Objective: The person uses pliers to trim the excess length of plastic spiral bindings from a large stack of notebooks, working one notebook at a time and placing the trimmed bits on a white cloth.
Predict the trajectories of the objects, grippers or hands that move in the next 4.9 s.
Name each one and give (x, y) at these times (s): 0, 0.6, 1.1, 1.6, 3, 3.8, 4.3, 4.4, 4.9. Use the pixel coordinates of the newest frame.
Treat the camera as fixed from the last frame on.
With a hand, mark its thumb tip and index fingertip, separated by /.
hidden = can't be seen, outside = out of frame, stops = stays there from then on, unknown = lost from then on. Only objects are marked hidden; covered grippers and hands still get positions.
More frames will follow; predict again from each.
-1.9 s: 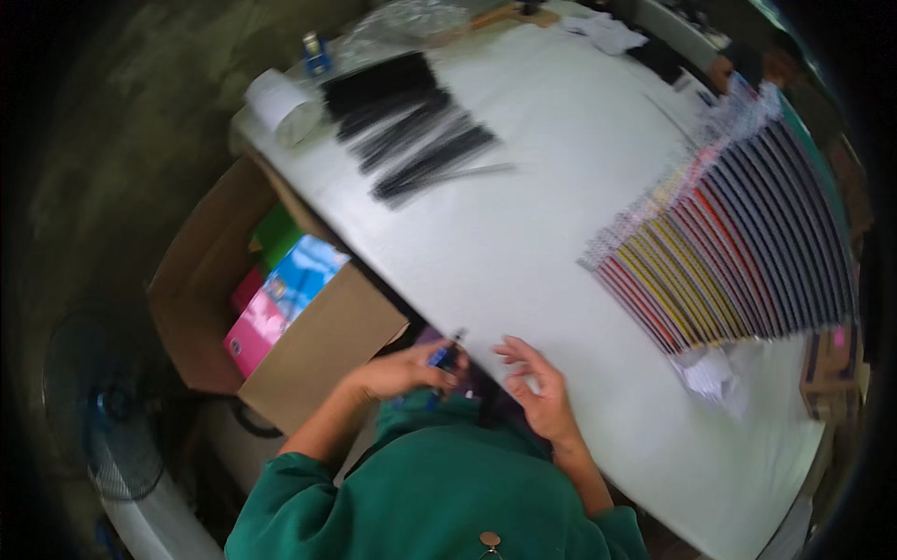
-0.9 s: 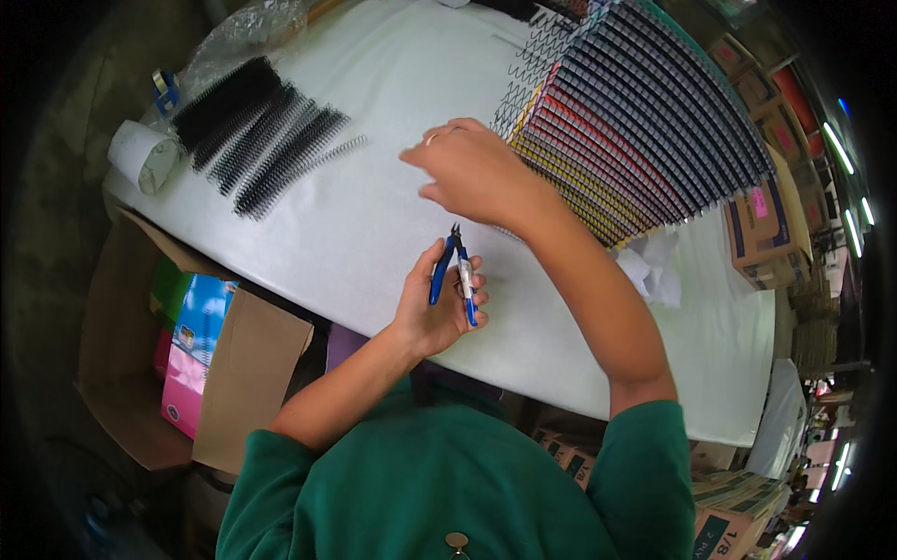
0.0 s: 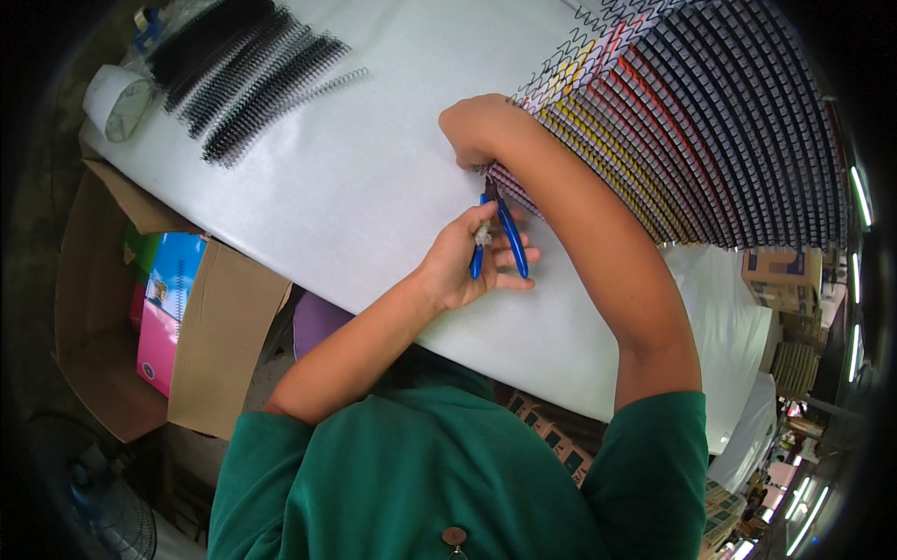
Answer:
blue-handled cutting pliers: (495, 218) (482, 219) (484, 236) (447, 232) (507, 199) (499, 211) (492, 214) (490, 212) (477, 216)
left hand: (488, 203)/(522, 218) (485, 202)/(507, 223) (486, 226)/(510, 243) (451, 225)/(477, 228) (505, 183)/(529, 207) (490, 186)/(522, 218) (481, 187)/(516, 222) (479, 185)/(517, 220) (468, 188)/(501, 223)
right hand: (477, 160)/(476, 146) (473, 178)/(474, 159) (470, 176)/(460, 175) (494, 232)/(482, 202) (498, 158)/(498, 132) (490, 161)/(489, 143) (489, 166)/(482, 146) (487, 167)/(480, 149) (416, 143)/(411, 108)

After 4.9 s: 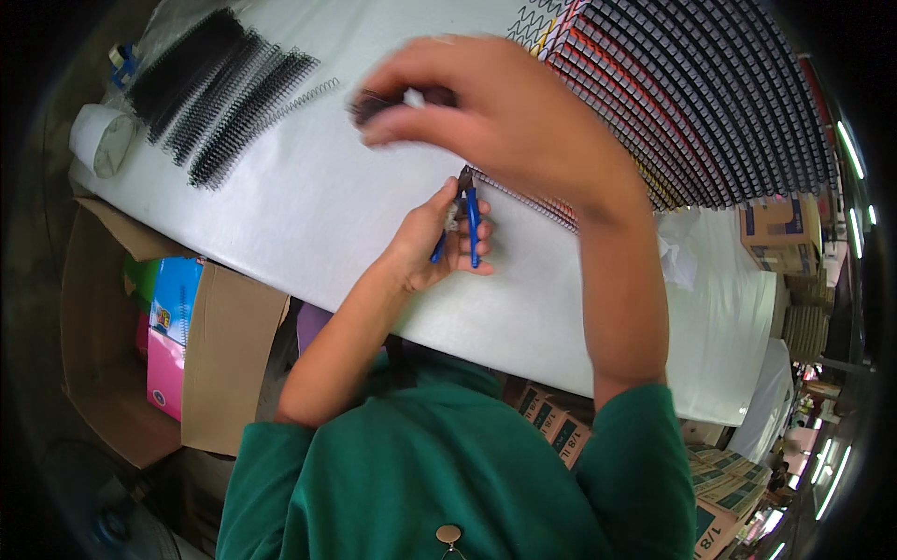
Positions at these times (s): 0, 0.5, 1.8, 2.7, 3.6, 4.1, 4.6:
blue-handled cutting pliers: (462, 207) (448, 214) (462, 199) (461, 177) (465, 199) (460, 198) (456, 183)
bunch of black spiral offcuts: (381, 104) (681, 214) hidden hidden hidden hidden hidden
left hand: (451, 180)/(488, 212) (456, 185)/(472, 225) (453, 172)/(494, 207) (474, 178)/(443, 190) (459, 169)/(487, 212) (455, 169)/(484, 206) (466, 188)/(431, 203)
right hand: (383, 137)/(377, 106) (679, 211)/(676, 208) (564, 198)/(651, 204) (557, 203)/(651, 205) (549, 207)/(654, 213) (548, 206)/(652, 212) (540, 210)/(653, 219)

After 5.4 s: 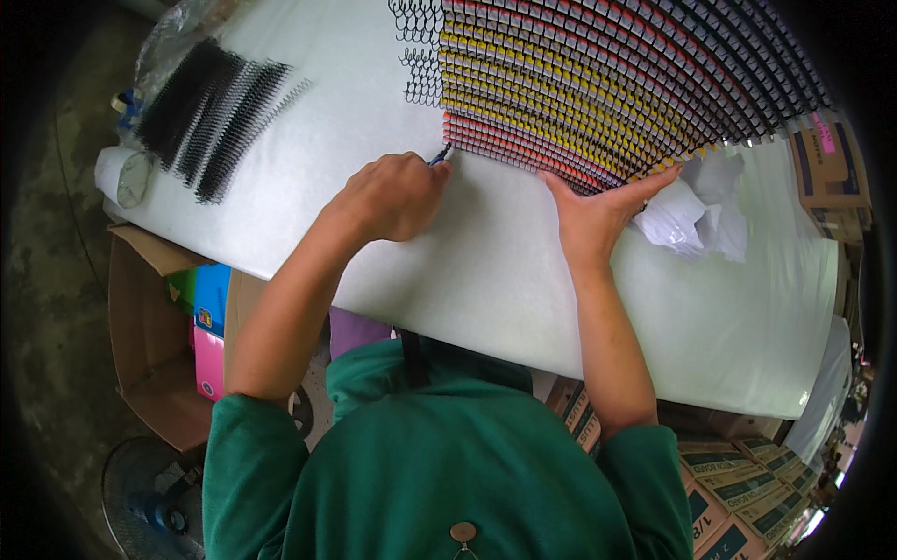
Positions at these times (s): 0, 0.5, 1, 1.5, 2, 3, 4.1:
blue-handled cutting pliers: (439, 158) (401, 165) (441, 125) (478, 97) (478, 90) (472, 94) (460, 108)
left hand: (450, 169)/(416, 198) (372, 156)/(445, 154) (422, 106)/(489, 117) (446, 74)/(538, 97) (451, 68)/(540, 92) (441, 66)/(529, 100) (425, 88)/(507, 108)
right hand: (542, 170)/(675, 168) (550, 204)/(678, 188) outside (456, 24)/(455, 6) (441, 10)/outside (440, 31)/(438, 6) (441, 45)/(434, 18)

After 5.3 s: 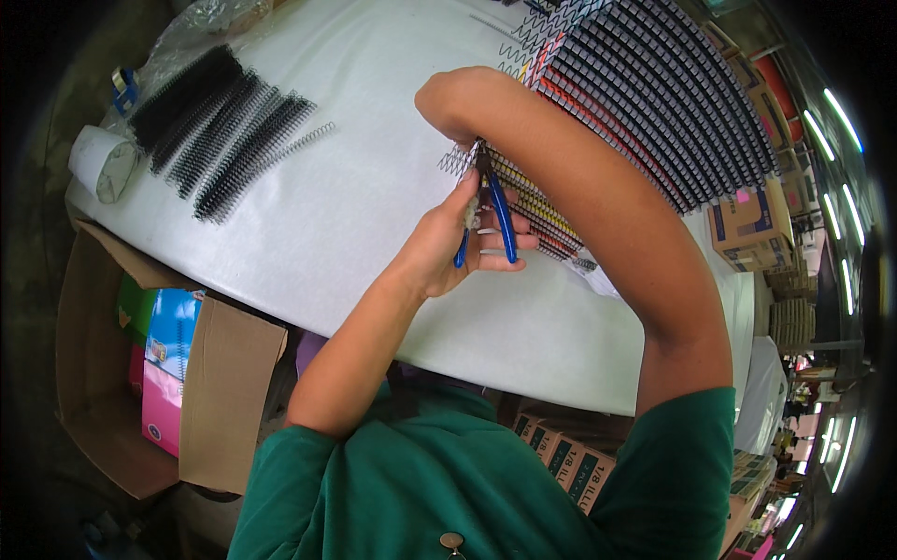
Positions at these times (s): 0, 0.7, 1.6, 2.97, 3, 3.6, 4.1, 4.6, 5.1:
blue-handled cutting pliers: (485, 195) (484, 194) (490, 193) (478, 207) (477, 209) (481, 226) (470, 212) (460, 220) (430, 239)
bunch of black spiral offcuts: hidden hidden hidden hidden hidden hidden (445, 167) (440, 174) (637, 229)
left hand: (465, 168)/(513, 201) (470, 166)/(507, 201) (474, 170)/(515, 201) (463, 180)/(504, 213) (462, 181)/(504, 214) (466, 196)/(506, 227) (456, 190)/(493, 218) (445, 194)/(483, 222) (416, 216)/(453, 234)
right hand: (469, 143)/(462, 125) (471, 140)/(462, 126) (471, 138)/(461, 132) (465, 151)/(452, 140) (465, 151)/(452, 140) (467, 167)/(458, 153) (458, 168)/(451, 154) (453, 169)/(444, 166) (630, 238)/(635, 208)

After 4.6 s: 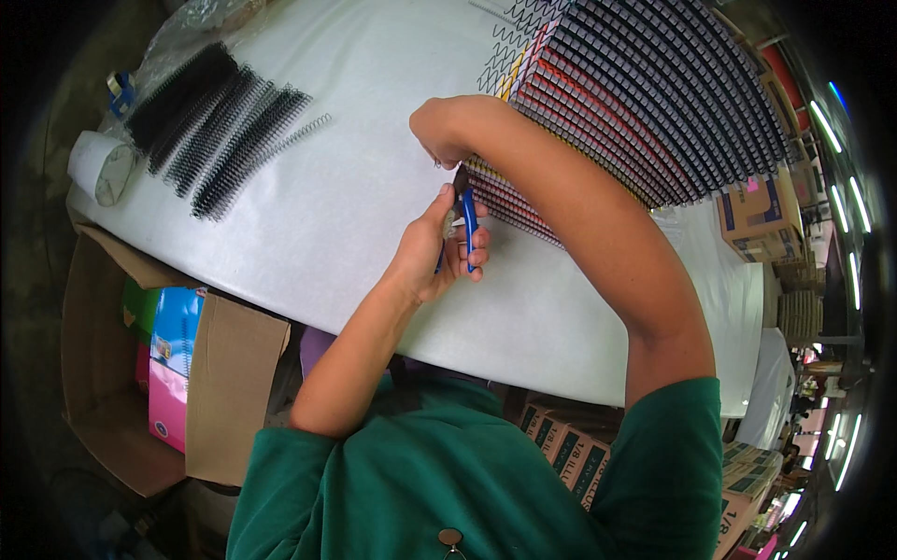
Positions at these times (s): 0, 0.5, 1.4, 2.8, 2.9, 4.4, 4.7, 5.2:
blue-handled cutting pliers: (462, 211) (432, 231) (485, 193) (481, 150) (474, 156) (472, 185) (464, 177) (474, 193)
bunch of black spiral offcuts: (442, 164) (646, 220) hidden hidden hidden hidden hidden hidden
left hand: (446, 185)/(486, 213) (418, 208)/(456, 225) (463, 164)/(520, 189) (493, 157)/(474, 173) (498, 163)/(456, 164) (449, 155)/(509, 188) (480, 178)/(464, 182) (467, 168)/(498, 199)
right hand: (455, 158)/(445, 156) (639, 229)/(644, 199) (586, 200)/(692, 211) (598, 186)/(661, 186) (592, 189)/(664, 190) (570, 187)/(676, 204) (561, 193)/(680, 211) unknown

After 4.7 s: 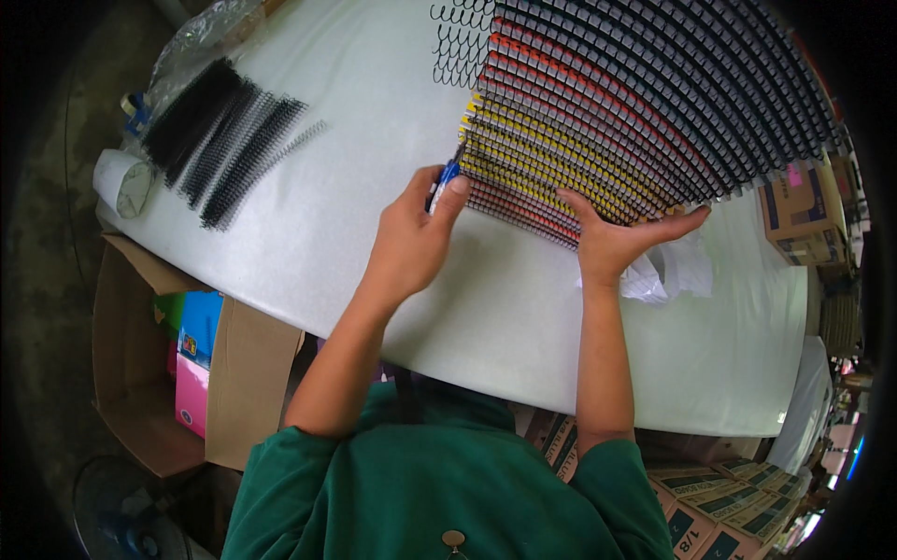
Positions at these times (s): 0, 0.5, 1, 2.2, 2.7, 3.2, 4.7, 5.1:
blue-handled cutting pliers: (448, 175) (456, 193) (456, 176) (450, 199) (449, 204) (449, 187) (466, 87) (506, 100)
left hand: (459, 176)/(456, 180) (439, 168)/(489, 197) (454, 180)/(468, 194) (431, 175)/(481, 198) (436, 183)/(474, 204) (446, 190)/(458, 207) (427, 49)/(542, 88) (473, 63)/(568, 99)

